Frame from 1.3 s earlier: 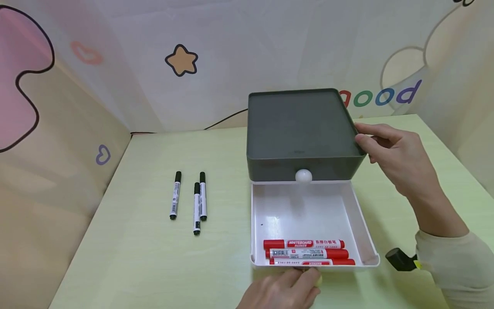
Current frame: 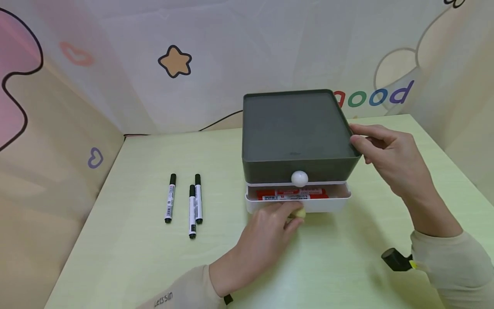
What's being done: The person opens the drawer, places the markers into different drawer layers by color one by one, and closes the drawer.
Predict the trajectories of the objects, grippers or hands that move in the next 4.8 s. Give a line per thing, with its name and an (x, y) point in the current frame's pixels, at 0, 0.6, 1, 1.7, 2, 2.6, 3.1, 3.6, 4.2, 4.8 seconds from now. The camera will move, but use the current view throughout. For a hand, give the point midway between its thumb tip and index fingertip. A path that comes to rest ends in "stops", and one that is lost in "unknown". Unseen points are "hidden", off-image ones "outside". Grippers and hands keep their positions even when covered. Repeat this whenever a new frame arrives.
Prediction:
yellow-green drawer with dark knob: hidden (297, 206) (297, 206) (297, 206) (296, 206) (296, 207) (295, 209) (293, 219) (297, 232) (298, 241)
left hand: (302, 211) (299, 197) (298, 197) (288, 211) (289, 209) (292, 210) (293, 212) (294, 231) (300, 258) (302, 285)

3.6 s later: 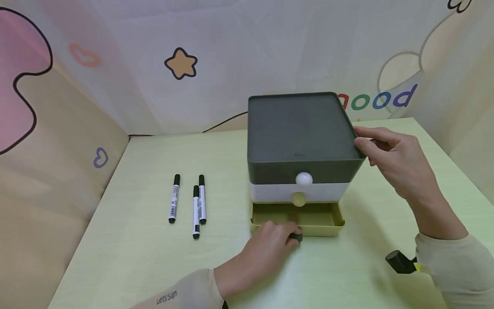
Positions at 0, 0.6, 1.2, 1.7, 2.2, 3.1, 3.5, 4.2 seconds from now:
yellow-green drawer with dark knob: (297, 220) (301, 233) (301, 242) stops
left hand: (298, 232) (304, 259) (306, 287) (302, 294) (305, 291) (226, 209) (186, 189) (175, 188)

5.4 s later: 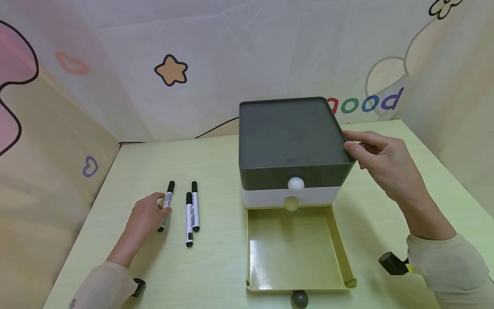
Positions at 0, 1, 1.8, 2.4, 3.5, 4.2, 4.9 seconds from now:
black-capped whiteboard marker: (166, 206) (165, 193) (233, 230) (290, 239) (295, 256) (293, 254) (298, 262)
left hand: (174, 199) (173, 188) (237, 228) (285, 237) (297, 251) (299, 249) (292, 241)

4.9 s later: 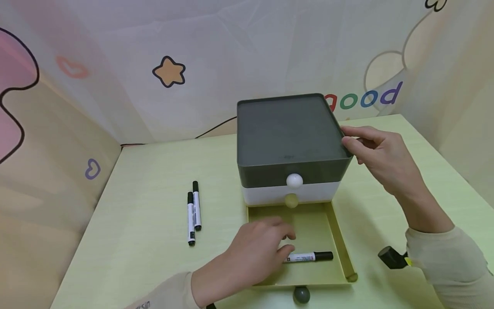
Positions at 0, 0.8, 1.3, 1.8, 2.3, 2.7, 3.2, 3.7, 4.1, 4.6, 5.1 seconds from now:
black-capped whiteboard marker: (191, 219) (191, 219) (191, 219) (191, 219) (191, 219) (190, 219) (176, 221) (172, 222) (171, 219) (176, 209) (194, 217)
left hand: (292, 237) (241, 209) (208, 193) (189, 197) (193, 207) (196, 209) (183, 213) (180, 214) (178, 211) (184, 203) (201, 209)

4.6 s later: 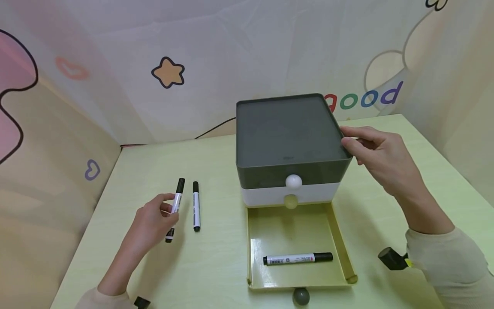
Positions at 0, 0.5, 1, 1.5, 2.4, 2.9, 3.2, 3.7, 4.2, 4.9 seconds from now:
black-capped whiteboard marker: (175, 210) (192, 218) (221, 235) (247, 237) (292, 235) (293, 240) (289, 242) (294, 268) stops
left hand: (184, 203) (200, 210) (229, 230) (252, 231) (290, 230) (294, 235) (295, 235) (296, 235) (286, 234) (245, 206)

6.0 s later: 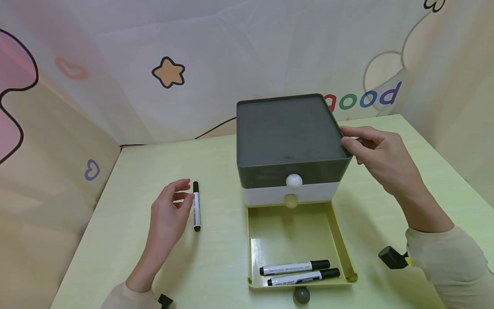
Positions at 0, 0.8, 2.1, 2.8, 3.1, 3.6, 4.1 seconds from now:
black-capped whiteboard marker: (196, 206) (197, 206) (194, 204) (191, 205) (191, 206) (205, 218) (224, 236)
left hand: (198, 187) (203, 196) (199, 197) (199, 199) (200, 199) (213, 211) (231, 228)

